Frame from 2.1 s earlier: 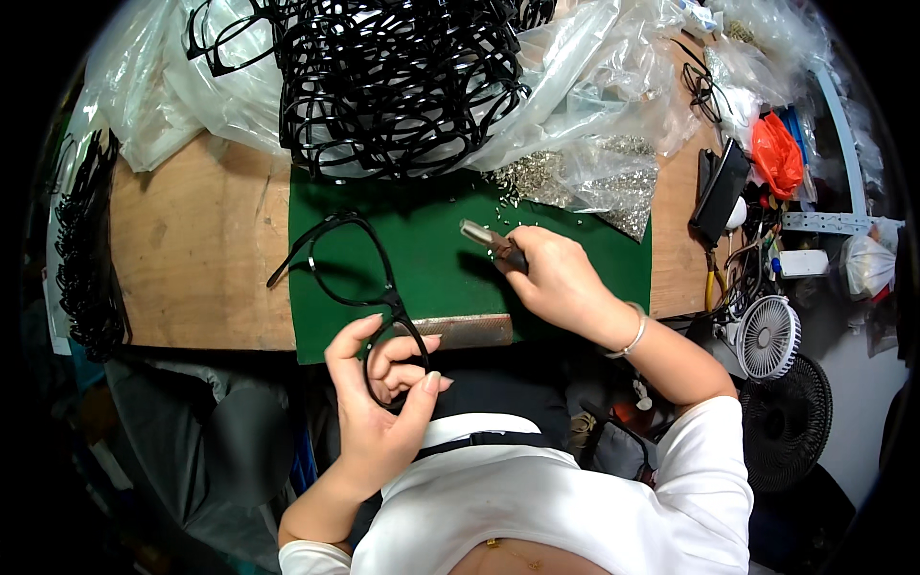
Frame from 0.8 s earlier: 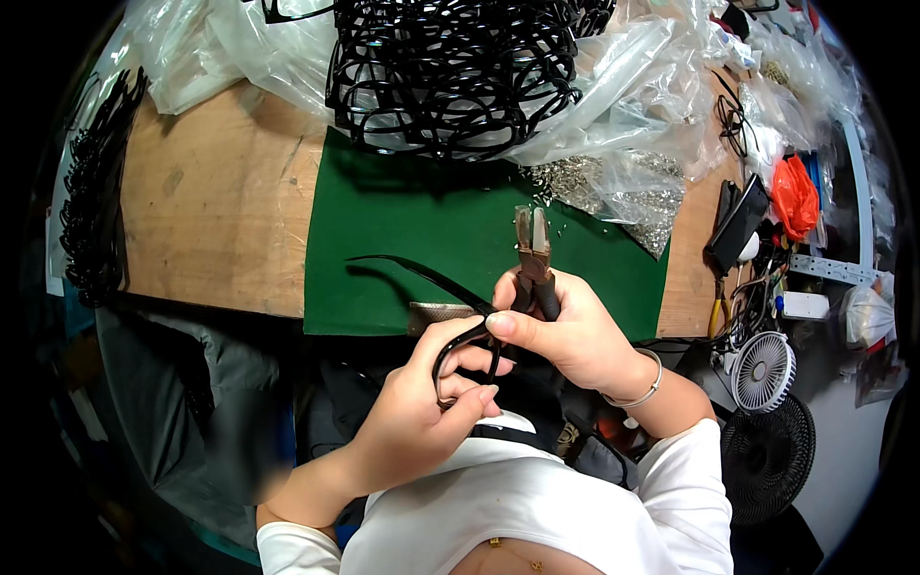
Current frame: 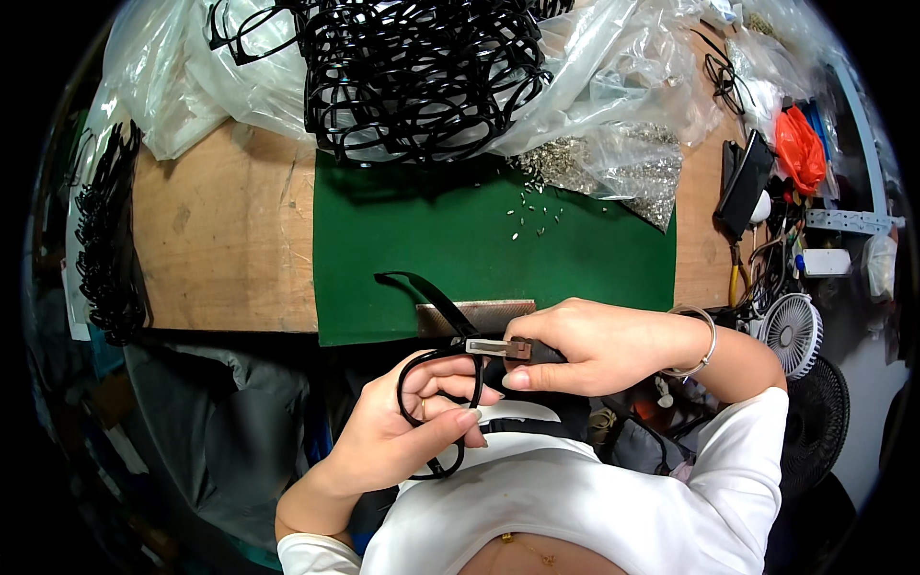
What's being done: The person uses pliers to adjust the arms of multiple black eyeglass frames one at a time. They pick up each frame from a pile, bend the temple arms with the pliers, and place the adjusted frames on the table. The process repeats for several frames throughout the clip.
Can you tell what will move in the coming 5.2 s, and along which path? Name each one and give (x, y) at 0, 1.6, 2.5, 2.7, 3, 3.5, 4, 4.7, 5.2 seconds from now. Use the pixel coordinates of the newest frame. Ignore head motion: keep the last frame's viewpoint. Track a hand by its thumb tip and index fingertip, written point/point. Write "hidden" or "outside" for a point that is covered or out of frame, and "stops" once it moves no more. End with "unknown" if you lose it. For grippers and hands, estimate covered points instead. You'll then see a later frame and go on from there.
flat-jaw pliers: (517, 349) (543, 288) (528, 252) (533, 254) (536, 294) (510, 289) (516, 314) (493, 349) (529, 269)
black eyeglass frame: (463, 402) (230, 286) stops
black eyeglass frame: hidden hidden (375, 286) (406, 269) (422, 247) (444, 240) (387, 261) (409, 255) (407, 318)
left hand: (464, 416)/(473, 363) (389, 94)/(394, 79) (415, 367)/(332, 300) (470, 371)/(365, 278) (492, 344)/(403, 273) (492, 359)/(411, 257) (461, 397)/(348, 281) (459, 375)/(379, 269) (446, 395)/(386, 326)
right hand: (511, 385)/(522, 362) (538, 311)/(544, 291) (545, 271)/(548, 256) (540, 280)/(545, 263) (496, 332)/(502, 317) (481, 342)/(475, 339) (494, 379)/(495, 368) (500, 385)/(508, 351) (540, 292)/(543, 252)

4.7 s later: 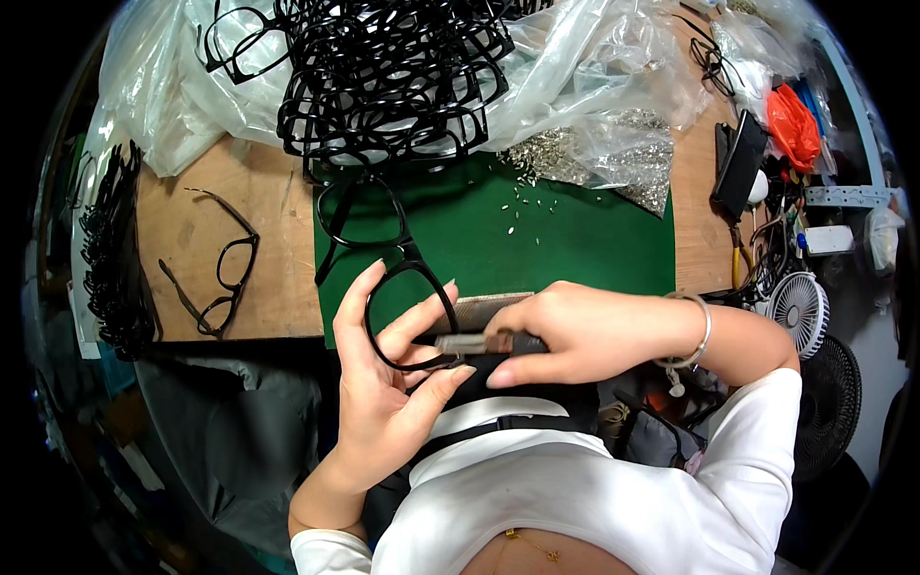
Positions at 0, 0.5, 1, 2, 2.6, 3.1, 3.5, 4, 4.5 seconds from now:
flat-jaw pliers: (496, 342) (529, 263) (514, 247) (519, 245) (540, 277) (509, 288) (509, 280) (519, 349) (513, 340)
black eyeglass frame: (408, 252) (410, 314) (457, 346) (489, 331) (478, 386) (480, 388) (484, 385) (465, 404) (474, 402)
left hand: (461, 367)/(380, 266) (451, 389)/(389, 323) (460, 365)/(455, 348) (502, 374)/(476, 308) (478, 401)/(471, 333) (486, 404)/(485, 345) (486, 400)/(485, 345) (463, 419)/(472, 359) (475, 407)/(478, 352)
right hand: (504, 376)/(511, 343) (541, 285)/(541, 246) (528, 265)/(531, 250) (487, 294)/(492, 298) (506, 328)/(515, 321) (483, 333)/(494, 327) (484, 330)/(494, 331) (514, 383)/(527, 371) (509, 372)/(536, 349)

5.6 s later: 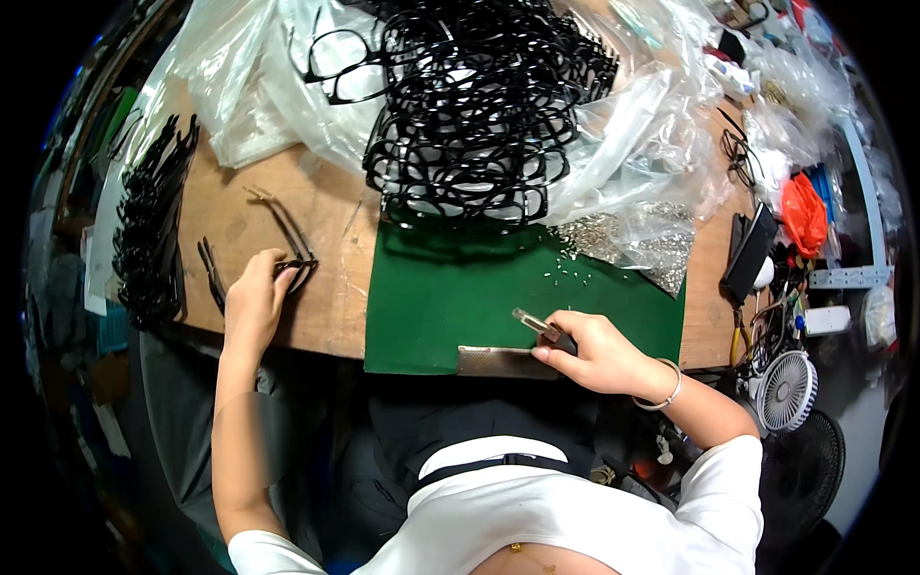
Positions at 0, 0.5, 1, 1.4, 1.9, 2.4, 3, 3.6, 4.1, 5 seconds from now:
flat-jaw pliers: (548, 332) (573, 341) (588, 270) (592, 269) (574, 344) (557, 338) (530, 402) (565, 342) (559, 301) (556, 311)
black eyeglass frame: (292, 269) (288, 295) stops
black eyeglass frame: hidden (490, 290) (412, 327) (475, 312) (490, 288) (509, 290) (480, 299) (488, 288) (482, 353) (523, 371)
left hand: (294, 269)/(283, 250) (419, 264)/(416, 258) (428, 415)/(361, 354) (503, 415)/(436, 310) (529, 375)/(468, 306) (529, 391)/(484, 299) (497, 410)/(445, 307) (505, 390)/(452, 294) (497, 422)/(452, 339) (525, 404)/(514, 352)
right hand: (539, 354)/(547, 341) (563, 363)/(569, 351) (593, 291)/(598, 281) (596, 289)/(602, 282) (543, 364)/(550, 355) (531, 374)/(529, 376) (524, 433)/(532, 422) (560, 367)/(568, 319) (568, 318)/(576, 309) (525, 336)/(528, 346)

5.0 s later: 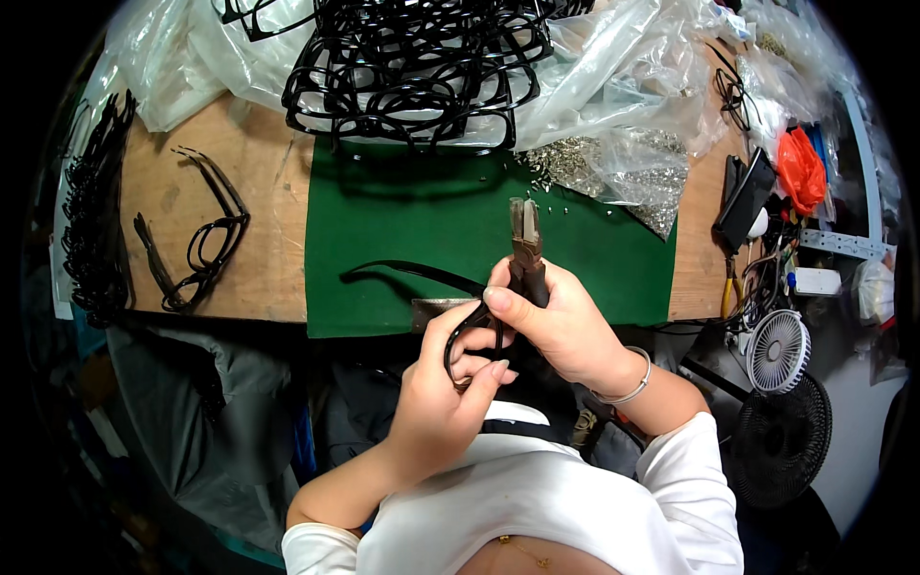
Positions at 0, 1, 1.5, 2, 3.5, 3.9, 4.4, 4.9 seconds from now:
flat-jaw pliers: (528, 254) (512, 346) (500, 350) (517, 256) (532, 233) (524, 179) (541, 224) (524, 266)
black eyeglass frame: (489, 332) (458, 404) (466, 408) (372, 338) (229, 256) stops
black eyeglass frame: hidden hidden hidden hidden (347, 263) (407, 258) (407, 226) (442, 230)
left hand: (495, 368)/(478, 306) (459, 411)/(463, 353) (465, 415)/(471, 357) (384, 366)/(377, 303) (355, 356)/(303, 292) (454, 381)/(360, 258) (474, 339)/(377, 249) (489, 348)/(408, 251)
right hand: (489, 287)/(494, 298) (510, 381)/(523, 357) (493, 380)/(517, 356) (512, 295)/(506, 267) (551, 260)/(550, 215) (543, 205)/(550, 193) (536, 254)/(542, 239) (493, 323)/(491, 325)

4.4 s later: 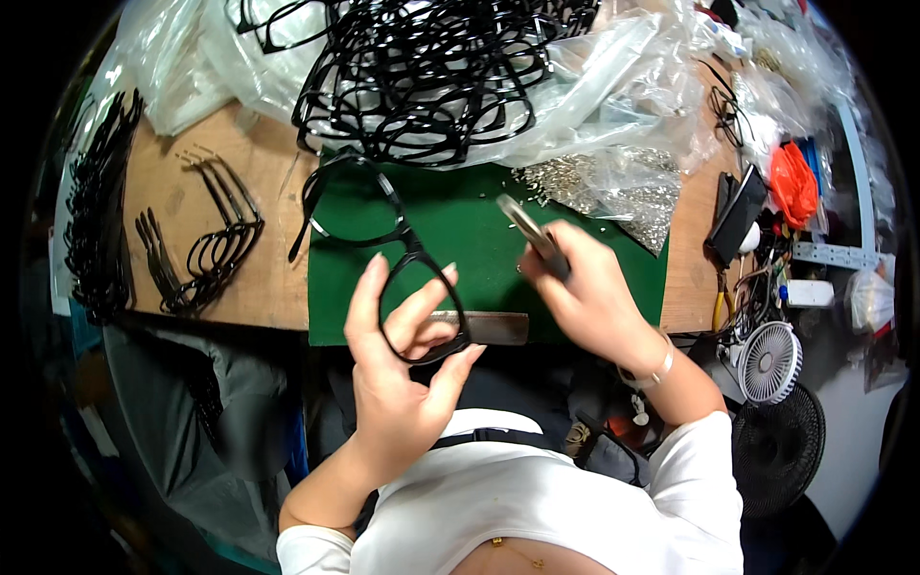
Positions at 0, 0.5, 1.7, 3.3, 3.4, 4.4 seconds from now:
flat-jaw pliers: (538, 240) (520, 281) (481, 384) (548, 283) (547, 277) (530, 366)
black eyeglass frame: (410, 240) (442, 244) (420, 270) (493, 345) (493, 346) (460, 414)
left hand: (472, 349)/(381, 262) (485, 359)/(411, 265) (465, 402)/(381, 280) (499, 380)/(478, 317) (498, 380)/(478, 317) (459, 428)/(459, 366)
right hand: (532, 269)/(538, 254) (490, 335)/(488, 337) (490, 412)/(526, 390) (498, 313)/(503, 315) (498, 311)/(501, 316) (525, 399)/(529, 384)

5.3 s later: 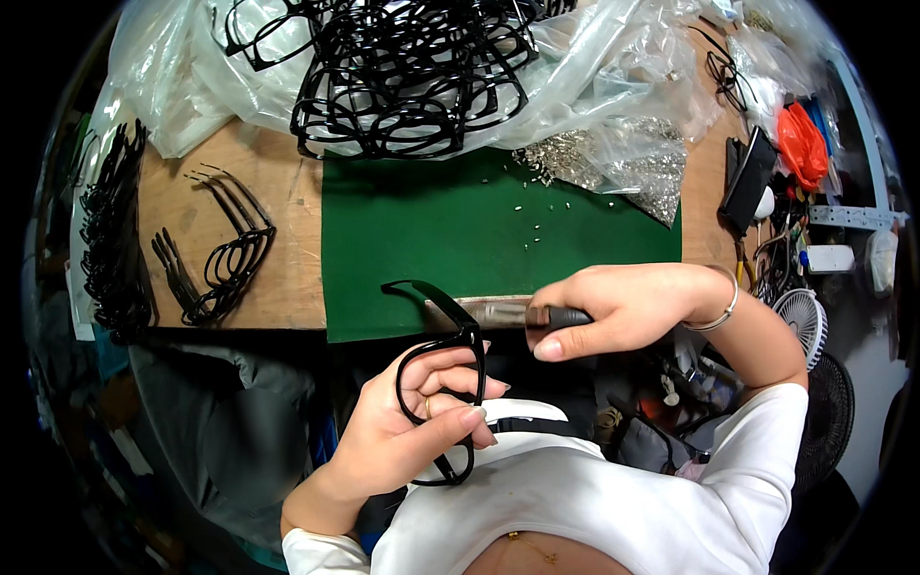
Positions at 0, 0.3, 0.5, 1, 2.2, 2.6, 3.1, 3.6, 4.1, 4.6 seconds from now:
flat-jaw pliers: (535, 316) (538, 269) (529, 279) (528, 275) (537, 228) (550, 275) (519, 282) (534, 295) (489, 357) (534, 289)
black eyeglass frame: (470, 402) (371, 279) (276, 213) hidden (258, 264) stops
black eyeglass frame: hidden hidden hidden hidden (416, 255) (427, 237) (453, 231) (392, 245) (415, 245) (407, 251)
left hand: (470, 412)/(472, 350) (371, 332)/(355, 265) (284, 236)/(278, 205) (293, 171)/(280, 141) (474, 375)/(365, 263) (502, 336)/(407, 259) (500, 359)/(420, 246) (464, 383)/(358, 262) (470, 378)/(373, 256) (455, 367)/(381, 262)
right hand: (542, 355)/(543, 341) (527, 303)/(537, 287) (519, 310)/(529, 297) (520, 312)/(528, 296) (548, 246)/(559, 238) (507, 317)/(515, 311) (496, 341)/(486, 334) (512, 363)/(506, 347) (496, 389)/(525, 365) (533, 315)/(538, 297)

